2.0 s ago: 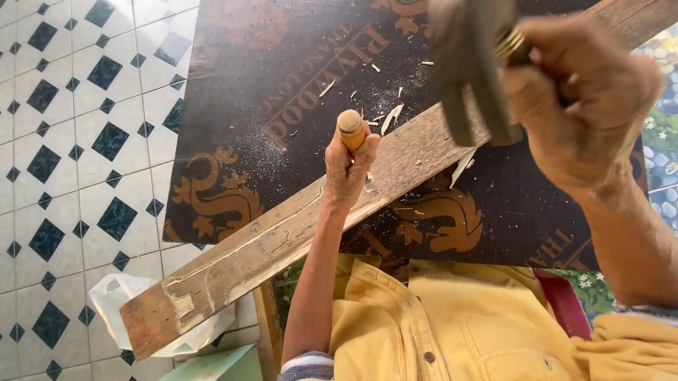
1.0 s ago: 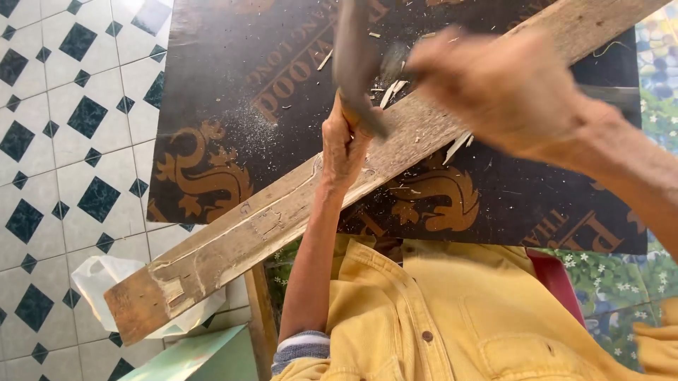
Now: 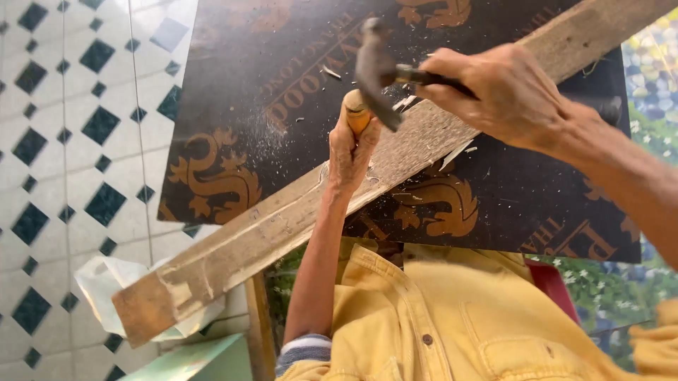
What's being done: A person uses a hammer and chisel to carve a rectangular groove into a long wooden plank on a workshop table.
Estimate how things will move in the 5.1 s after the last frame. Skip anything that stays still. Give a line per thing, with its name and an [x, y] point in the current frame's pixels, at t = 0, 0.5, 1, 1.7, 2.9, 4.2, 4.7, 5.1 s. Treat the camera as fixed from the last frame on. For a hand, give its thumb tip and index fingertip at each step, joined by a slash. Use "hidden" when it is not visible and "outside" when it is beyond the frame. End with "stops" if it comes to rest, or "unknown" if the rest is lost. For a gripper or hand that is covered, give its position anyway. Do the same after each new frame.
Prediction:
claw hammer with black grip: [434, 78] [469, 147] [466, 149] [457, 151] [454, 149] [463, 126] [432, 95] [438, 93]
chisel with orange wooden handle: [358, 119] [363, 129] [394, 202] [340, 151] [351, 136] [357, 133] [364, 134] [369, 133]
left hand: [379, 121]/[375, 116] [386, 129]/[379, 129] [424, 205]/[413, 198] [357, 154]/[352, 144] [371, 136]/[369, 131] [378, 132]/[376, 132] [385, 135]/[385, 128] [391, 136]/[387, 118]
right hand: [431, 85]/[432, 87] [456, 151]/[451, 134] [448, 149]/[438, 129] [447, 154]/[439, 133] [448, 154]/[441, 135] [454, 132]/[449, 109] [437, 106]/[420, 89] [445, 111]/[430, 94]

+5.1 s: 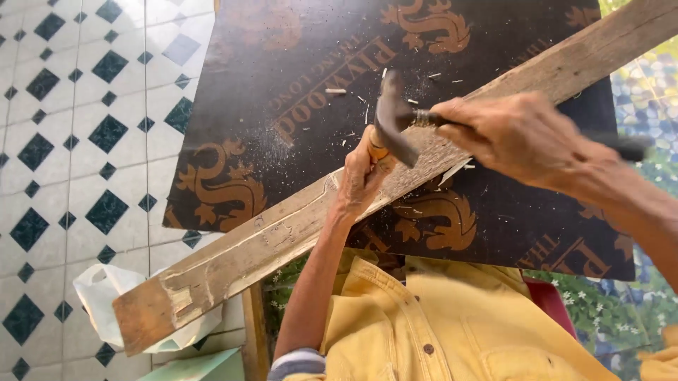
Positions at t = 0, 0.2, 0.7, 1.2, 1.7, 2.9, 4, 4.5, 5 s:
claw hammer with black grip: [445, 119] [541, 71] [439, 128] [451, 117] [461, 112] [451, 128] [517, 99] [445, 122] [460, 125]
chisel with orange wooden handle: [378, 151] [377, 149] [372, 151] [379, 153] [373, 140] [345, 130] [381, 143] stops
left hand: [398, 155]/[395, 138] [397, 156]/[392, 147] [393, 154]/[391, 138] [396, 155]/[394, 151] [394, 145]/[390, 140] [356, 124]/[356, 126] [402, 153]/[395, 139] [394, 155]/[390, 132] [396, 147]/[395, 133]
right hand: [451, 135]/[438, 118] [501, 86]/[493, 69] [448, 118]/[443, 109] [446, 123]/[437, 106] [450, 118]/[446, 106] [441, 132]/[438, 113] [499, 116]/[487, 105] [451, 138]/[441, 125] [448, 135]/[442, 119]

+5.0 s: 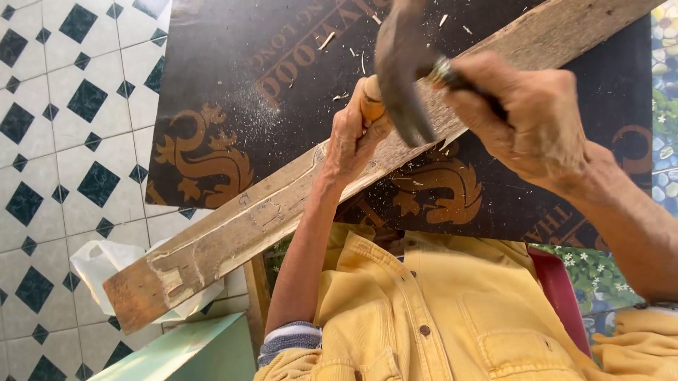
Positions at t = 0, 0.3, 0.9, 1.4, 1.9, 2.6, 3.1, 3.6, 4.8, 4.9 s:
claw hammer with black grip: [466, 85] [459, 70] [443, 103] [443, 103] [440, 104] [439, 107] [438, 108] [439, 107] [626, 20] [453, 33]
chisel with orange wooden handle: [372, 109] [384, 122] [411, 171] [305, 112] [322, 106] [337, 80] [330, 88] [330, 90] [342, 114] [339, 116]
left hand: [390, 113]/[389, 95] [407, 128]/[397, 117] [430, 177]/[433, 163] [304, 106]/[314, 99] [338, 99]/[329, 87] [330, 77]/[323, 53] [317, 80]/[329, 83] [325, 82]/[336, 89] [367, 112]/[360, 109] [366, 113]/[360, 111]
right hand: [450, 98]/[444, 77] [447, 82]/[437, 82] [430, 107]/[433, 93] [428, 106]/[431, 92] [426, 107]/[428, 92] [426, 110]/[432, 96] [426, 111]/[431, 97] [425, 109]/[431, 95] outside [509, 14]/[491, 37]

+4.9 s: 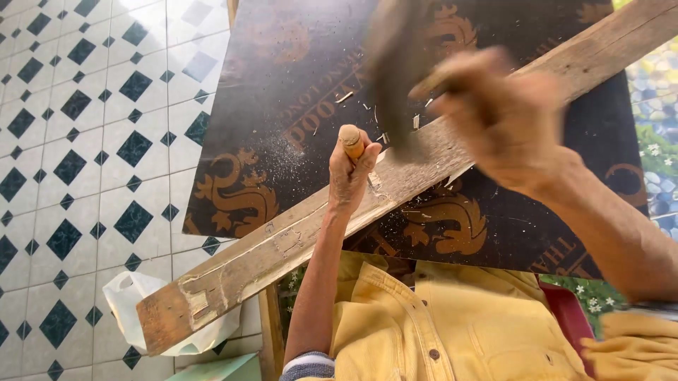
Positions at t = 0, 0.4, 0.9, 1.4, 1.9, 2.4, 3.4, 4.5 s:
claw hammer with black grip: [440, 85] [447, 79] [419, 128] [457, 133] [455, 136] [452, 136] [453, 137] [453, 129]
chisel with orange wooden handle: [355, 150] [359, 152] [361, 155] [336, 172] [317, 174] [331, 165] [349, 150] [348, 149]
left hand: [378, 148]/[372, 147] [380, 151]/[374, 151] [384, 152]/[379, 150] [350, 167]/[349, 167] [307, 170]/[309, 170] [335, 161]/[331, 160] [364, 143]/[357, 143] [366, 147]/[363, 145]
right hand: [477, 72]/[466, 87] [447, 87]/[447, 79] [418, 141]/[421, 137] [447, 134]/[452, 136] [444, 139]/[449, 128] [442, 140]/[449, 129] [442, 140]/[448, 129] [443, 137]/[444, 124]

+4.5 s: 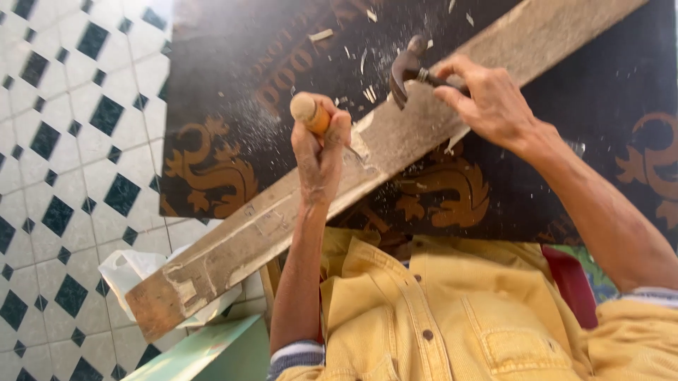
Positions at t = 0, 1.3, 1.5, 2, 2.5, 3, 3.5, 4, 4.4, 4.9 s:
claw hammer with black grip: [450, 84] [402, 102] [431, 81] [444, 89] [443, 88] [453, 65] [447, 84] [461, 88] [458, 72] [454, 78]
chisel with orange wooden handle: [320, 123] [332, 127] [320, 141] [284, 170] [291, 156] [354, 126] [353, 128] [354, 127] [328, 153] [290, 181]
left hand: [341, 119]/[338, 116] [361, 125]/[340, 95] [343, 140]/[342, 141] [268, 170]/[272, 167] [287, 151]/[287, 146] [379, 128]/[371, 124] [378, 129]/[371, 125] [377, 130]/[368, 126] [346, 150]/[344, 147] [276, 182]/[279, 177]
right hand: [438, 94]/[440, 77] [404, 116]/[404, 109] [419, 93]/[415, 80] [428, 92]/[436, 77] [429, 92]/[437, 77] [447, 72]/[445, 63] [436, 98]/[432, 82] [436, 107]/[436, 93] [436, 77]/[447, 73] [432, 79]/[448, 68]

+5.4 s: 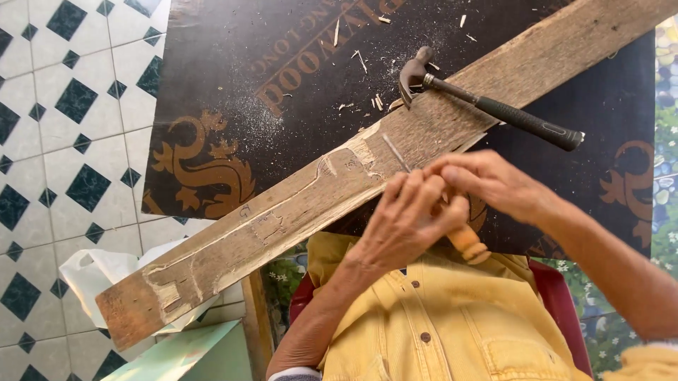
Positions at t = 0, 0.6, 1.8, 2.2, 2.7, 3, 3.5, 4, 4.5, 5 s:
chisel with orange wooden handle: [436, 206] [451, 176] [380, 123] [378, 142] [387, 137] [389, 137] [388, 135] stops
left hand: [449, 209]/[456, 203] [440, 176]/[445, 149] [384, 142]/[372, 122] [396, 149]/[390, 134] [400, 150]/[392, 133] [401, 149]/[395, 125] [400, 147]/[392, 130] stops
right hand: [444, 173]/[423, 183] [476, 201]/[467, 159] [382, 126]/[397, 106] [391, 148]/[399, 137] [396, 138]/[412, 126] [397, 141]/[411, 125] [390, 139]/[408, 121] [396, 133]/[412, 117] [392, 128]/[408, 111] [395, 136]/[414, 115]

